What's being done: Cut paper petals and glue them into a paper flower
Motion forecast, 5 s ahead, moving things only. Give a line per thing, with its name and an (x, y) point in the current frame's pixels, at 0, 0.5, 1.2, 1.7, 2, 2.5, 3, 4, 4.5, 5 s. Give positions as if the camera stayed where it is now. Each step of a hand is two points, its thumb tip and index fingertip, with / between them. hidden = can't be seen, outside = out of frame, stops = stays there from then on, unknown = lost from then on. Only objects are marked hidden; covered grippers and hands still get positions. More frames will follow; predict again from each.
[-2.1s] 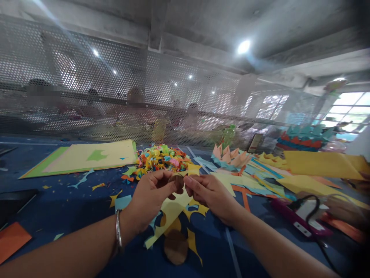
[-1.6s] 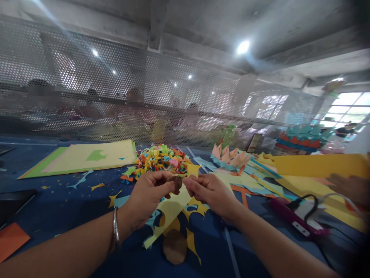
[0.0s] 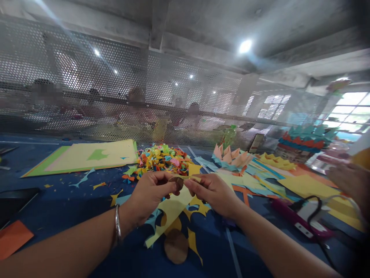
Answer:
small brown cardboard disc: (176, 184) (176, 184) (176, 185) (177, 186) (176, 186) (176, 187) (152, 201) hidden hidden hidden
scissors: hidden hidden hidden hidden (186, 182) (186, 181) (189, 188) (190, 199) (189, 197) (188, 196)
left hand: (182, 185)/(182, 189) (182, 185)/(181, 190) (182, 187)/(180, 191) (180, 189)/(180, 193) (178, 189)/(179, 194) (179, 191)/(177, 194) (156, 196)/(158, 194) (147, 205)/(146, 203) (169, 211)/(164, 201) (168, 200)/(169, 199)
right hand: (185, 183)/(195, 197) (185, 183)/(196, 199) (185, 182)/(197, 199) (185, 184)/(197, 200) (185, 184)/(197, 200) (184, 183)/(196, 198) (181, 190)/(201, 196) (183, 205)/(191, 200) (185, 202)/(190, 195) (185, 200)/(190, 193)

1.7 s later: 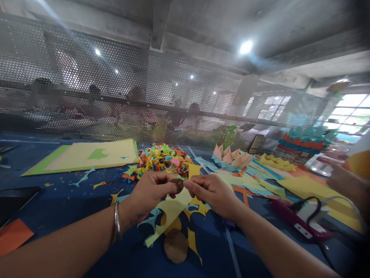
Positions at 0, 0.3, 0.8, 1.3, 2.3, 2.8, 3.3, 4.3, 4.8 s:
small brown cardboard disc: (177, 185) (176, 186) (176, 186) (152, 200) hidden hidden hidden hidden hidden
scissors: hidden (186, 181) (186, 181) (189, 188) (189, 199) stops
pale yellow paper strip: (172, 211) (172, 211) (172, 211) (172, 211) (172, 211) (171, 213) (170, 214) (138, 167) (138, 167)
left hand: (179, 189)/(180, 193) (178, 189)/(178, 193) (179, 190)/(177, 193) (156, 195)/(157, 194) (147, 205)/(146, 202) (169, 210)/(164, 200) (168, 199)/(169, 199) (169, 199)/(169, 197) (171, 214)/(177, 213)
right hand: (185, 183)/(197, 199) (185, 184)/(197, 200) (184, 182)/(196, 198) (181, 190)/(201, 196) (183, 205)/(191, 199) (185, 202)/(190, 194) (185, 200)/(190, 193) (189, 201)/(191, 195) (189, 201)/(192, 197)

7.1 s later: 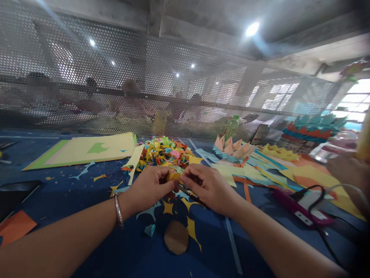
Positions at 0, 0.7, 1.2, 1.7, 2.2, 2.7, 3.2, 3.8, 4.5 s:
deep yellow paper circle: (175, 177) (177, 174) (176, 171) (174, 181) (173, 184) (173, 186) (171, 170) (174, 170) (177, 174)
left hand: (179, 184)/(177, 189) (178, 178)/(176, 187) (176, 174)/(174, 184) (173, 187)/(172, 189) (177, 188)/(175, 191) (178, 194)/(175, 193) (181, 174)/(175, 176) (178, 173)/(174, 169) (186, 181)/(184, 172)
right hand: (184, 178)/(187, 185) (184, 178)/(190, 184) (184, 177)/(189, 183) (181, 185)/(186, 190) (180, 187)/(185, 194) (181, 184)/(183, 190) (182, 182)/(176, 181) (180, 183)/(175, 185) (184, 176)/(184, 177)

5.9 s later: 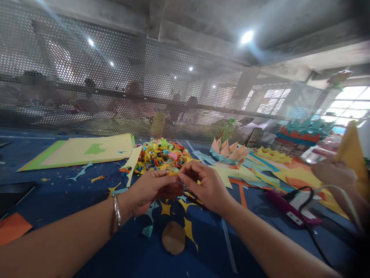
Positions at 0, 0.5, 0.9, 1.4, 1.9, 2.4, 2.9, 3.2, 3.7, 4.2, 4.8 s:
deep yellow paper circle: (173, 175) (175, 175) (176, 177) (174, 179) (176, 181) (174, 194) (173, 205) stops
pale yellow paper circle: hidden hidden hidden hidden hidden (145, 196) (148, 194) (154, 186) (168, 180) (172, 181) (174, 180)
left hand: (182, 180)/(183, 184) (181, 180)/(183, 184) (180, 183)/(183, 188) (178, 186)/(177, 191) (180, 185)/(178, 191) (154, 187)/(152, 187) (146, 197)/(147, 191) (157, 192)/(157, 183) (177, 187)/(167, 178) (177, 179)/(177, 186) (179, 186)/(181, 186)
right hand: (182, 176)/(182, 180) (181, 176)/(183, 179) (182, 175)/(184, 179) (180, 178)/(183, 182) (180, 180)/(184, 183) (178, 189)/(181, 193) (182, 202)/(180, 206) (179, 200)/(181, 203) (178, 190)/(171, 186) (181, 183)/(180, 185) (183, 182)/(182, 184)

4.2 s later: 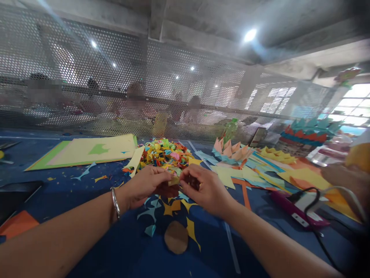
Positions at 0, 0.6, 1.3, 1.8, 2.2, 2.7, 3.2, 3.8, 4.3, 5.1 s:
pale yellow paper circle: (175, 181) (176, 180) (176, 173) (176, 181) (177, 180) (171, 189) (170, 173) (173, 175) stops
left hand: (179, 179)/(179, 186) (181, 186)/(183, 186) (179, 180)/(176, 188) (177, 185)/(171, 191) (173, 184)/(174, 180) (172, 196)/(176, 193) (176, 176)/(171, 178) (177, 176)/(172, 176) (176, 176)/(171, 178) (176, 176)/(174, 175)
right hand: (183, 183)/(182, 185) (185, 182)/(185, 184) (182, 183)/(185, 188) (181, 186)/(185, 191) (182, 187)/(186, 190) (183, 190)/(184, 194) (180, 185)/(175, 184) (177, 189)/(175, 189) (179, 188)/(175, 187) (179, 187)/(174, 185)

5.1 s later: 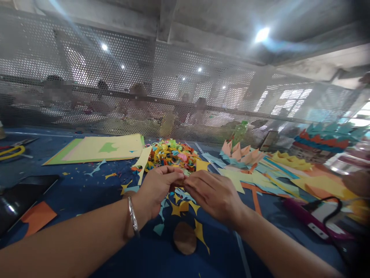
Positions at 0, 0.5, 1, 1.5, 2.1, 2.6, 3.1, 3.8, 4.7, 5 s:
pale yellow paper circle: (186, 174) (185, 174) (188, 174) (185, 178) (186, 177) (187, 175) (186, 180) (187, 178) (189, 178) (187, 183)
left hand: (186, 176)/(184, 175) (191, 173)/(186, 168) (192, 178)/(187, 160) (189, 175)/(179, 169) (188, 175)/(183, 170) (187, 179)/(185, 172) (191, 186)/(186, 167) (189, 183)/(184, 167) (192, 180)/(190, 180) (194, 187)/(188, 186)
right hand: (189, 187)/(184, 185) (192, 181)/(191, 183) (191, 180)/(192, 185) (189, 184)/(192, 189) (189, 182)/(192, 186) (189, 184)/(193, 187) (190, 181)/(193, 186) (189, 181)/(194, 187) (189, 181)/(195, 186) (187, 184)/(191, 189)

